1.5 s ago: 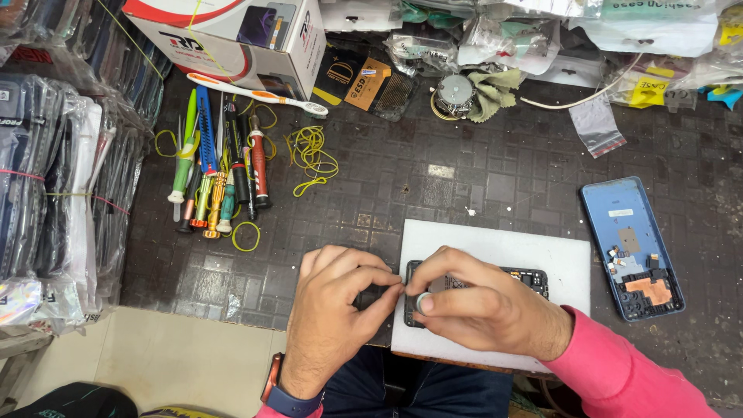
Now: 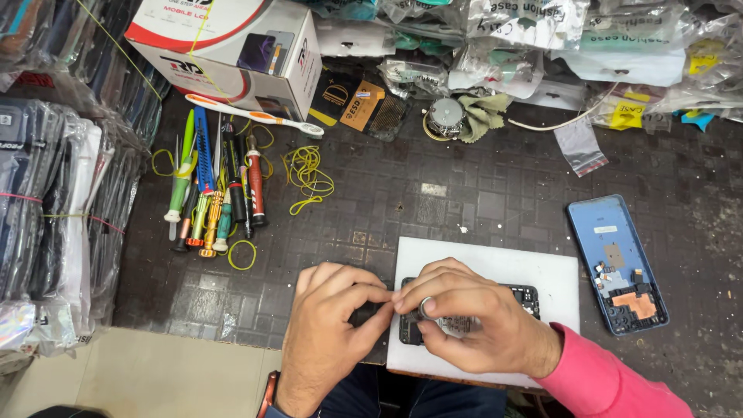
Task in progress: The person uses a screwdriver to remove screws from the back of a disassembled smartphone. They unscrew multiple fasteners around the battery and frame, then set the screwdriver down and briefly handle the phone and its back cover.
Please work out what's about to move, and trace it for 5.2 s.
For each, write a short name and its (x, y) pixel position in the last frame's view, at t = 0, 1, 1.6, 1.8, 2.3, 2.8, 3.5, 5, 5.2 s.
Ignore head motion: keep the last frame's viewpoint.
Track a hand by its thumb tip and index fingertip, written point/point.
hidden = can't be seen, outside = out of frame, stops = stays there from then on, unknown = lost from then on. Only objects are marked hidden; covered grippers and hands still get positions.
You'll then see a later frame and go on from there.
gray metal precision screwdriver: (425, 308) (427, 304) (428, 311) (429, 313) (427, 319) (427, 316) (428, 308) (444, 273) (442, 269)
left hand: (392, 307)/(387, 299) (394, 306)/(390, 299) (394, 304)/(390, 299) (394, 304)/(388, 298) (395, 306)/(388, 301) (394, 306)/(390, 299) (392, 308)/(388, 302) (399, 318)/(393, 307) (401, 323)/(395, 314)
right hand: (421, 327)/(431, 305) (424, 324)/(435, 300) (414, 332)/(433, 313) (425, 331)/(438, 312) (417, 338)/(434, 320) (430, 324)/(434, 318) (433, 326)/(440, 312) (444, 285)/(475, 254) (441, 281)/(472, 248)

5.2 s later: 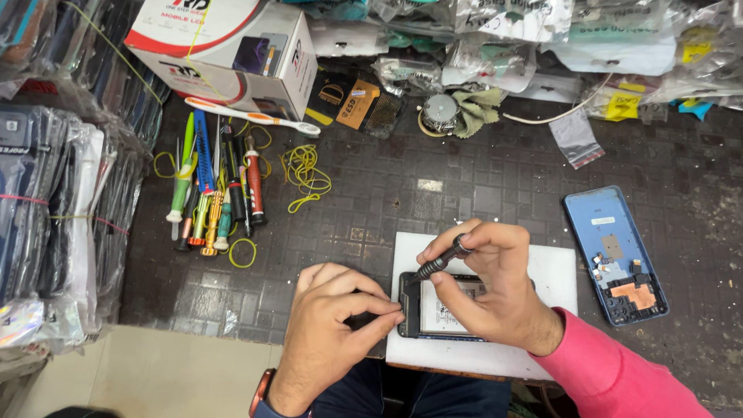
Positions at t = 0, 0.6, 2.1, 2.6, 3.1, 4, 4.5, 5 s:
gray metal precision screwdriver: (438, 264) (439, 259) (440, 256) (444, 252) (445, 251) (436, 283) (418, 321) (415, 334)
left hand: (399, 317)/(392, 309) (404, 318)/(395, 317) (405, 306)/(392, 306) (380, 269)/(384, 270) (334, 233)/(341, 239) (325, 262)/(341, 248) (372, 287)/(344, 323) (397, 275)/(373, 306)
right hand: (438, 276)/(466, 241) (440, 273)/(462, 242) (442, 270)/(463, 235) (445, 265)/(468, 231) (445, 264)/(469, 230) (434, 299)/(455, 257) (417, 339)/(432, 304) (420, 344)/(424, 329)

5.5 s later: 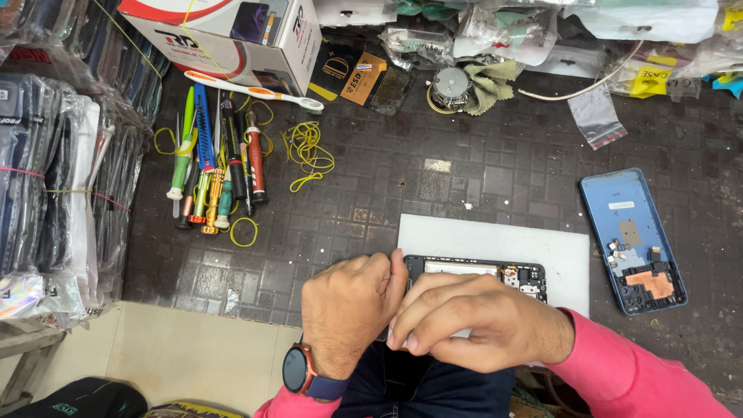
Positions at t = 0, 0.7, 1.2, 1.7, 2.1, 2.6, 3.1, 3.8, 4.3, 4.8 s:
right hand: (421, 345)/(417, 343) (412, 342)/(411, 317) (409, 333)/(411, 311) (415, 332)/(410, 313) (414, 335)/(412, 314) (417, 331)/(420, 307) (417, 330)/(413, 317) (417, 328)/(419, 310) (417, 331)/(414, 316) (416, 340)/(416, 320)

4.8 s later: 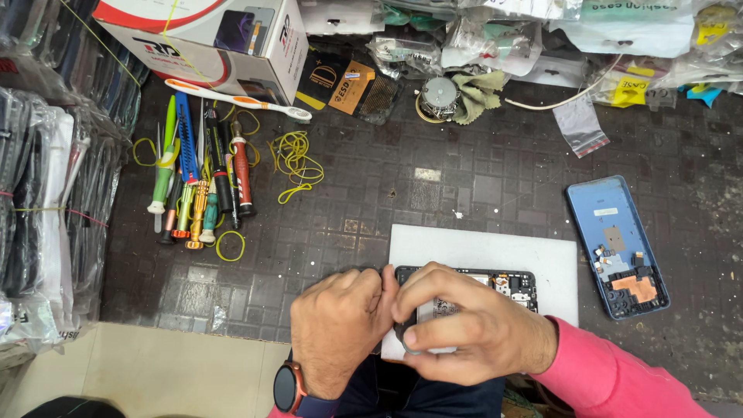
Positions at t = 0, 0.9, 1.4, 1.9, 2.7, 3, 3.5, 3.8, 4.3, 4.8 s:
gray metal precision screwdriver: (405, 332) (406, 332) (411, 333) (409, 334) (408, 329) (411, 326) (433, 280) (441, 264) (415, 302) (413, 307)
left hand: (394, 273)/(367, 303) (390, 270)/(365, 305) (390, 271)/(365, 304) (388, 270)/(365, 303) (388, 268)/(364, 302) (387, 269)/(364, 305) (391, 298)/(375, 305) (402, 319)/(388, 313) (351, 291)/(357, 299) (354, 293)/(360, 302)
right hand: (413, 354)/(415, 336) (412, 347)/(415, 327) (420, 343)/(421, 328) (411, 355)/(422, 331) (415, 344)/(418, 327) (412, 343)/(422, 317) (436, 300)/(457, 247) (440, 281)/(470, 225) (419, 325)/(422, 280) (416, 326)/(421, 284)

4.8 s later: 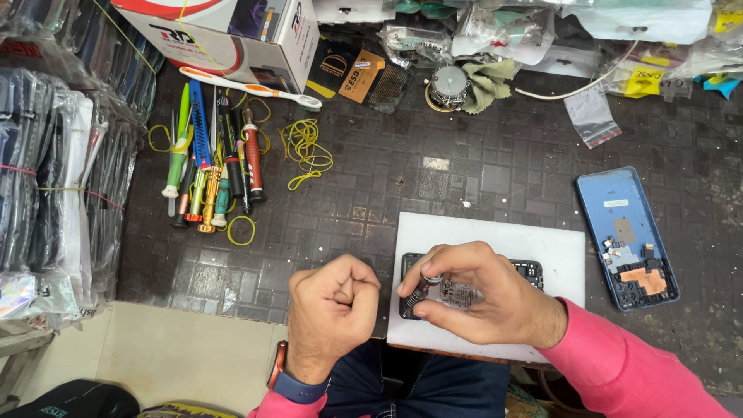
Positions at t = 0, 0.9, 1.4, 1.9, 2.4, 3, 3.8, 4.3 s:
gray metal precision screwdriver: (420, 291) (414, 318) (416, 318) (411, 316) (411, 312) (442, 258) (463, 223) (477, 194)
left hand: (362, 279)/(368, 287) (365, 280)/(369, 287) (361, 277)/(369, 286) (364, 279)/(369, 287) (363, 279)/(369, 285) (408, 325)/(392, 291) (437, 334)/(427, 335) outside
right hand: (422, 312)/(428, 268) (418, 334)/(425, 311) (414, 337)/(422, 315) (414, 327)/(413, 310) (412, 331)/(413, 314) (443, 277)/(471, 219) (462, 240)/(502, 175) (477, 210)/(528, 152)

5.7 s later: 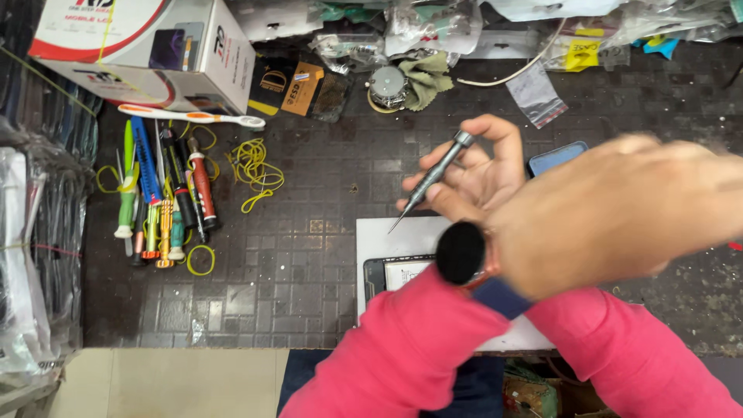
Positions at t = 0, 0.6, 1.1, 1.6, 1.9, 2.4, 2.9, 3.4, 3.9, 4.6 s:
gray metal precision screwdriver: (432, 178) (452, 154) (453, 154) (427, 176) (423, 181) (413, 187) (410, 191) (411, 197) (438, 153) (432, 197)
opened smartphone with exposed battery: (416, 276) (416, 276) (429, 295) (432, 294) stops
left hand: (686, 226)/(737, 202) (347, 333)/(358, 308) (373, 339)/(372, 284) (380, 318)/(381, 269) (384, 323)/(381, 272) (388, 322)/(385, 278) (384, 323)/(379, 282) (380, 321)/(376, 282) (385, 327)/(384, 283) (421, 303)/(433, 244)
right hand: (429, 189)/(467, 126) (455, 161)/(492, 103) (455, 159)/(489, 104) (426, 189)/(450, 130) (421, 193)/(445, 136) (414, 202)/(432, 146) (409, 206)/(428, 149) (410, 213)/(430, 159) (432, 177)/(446, 117) (434, 210)/(418, 184)

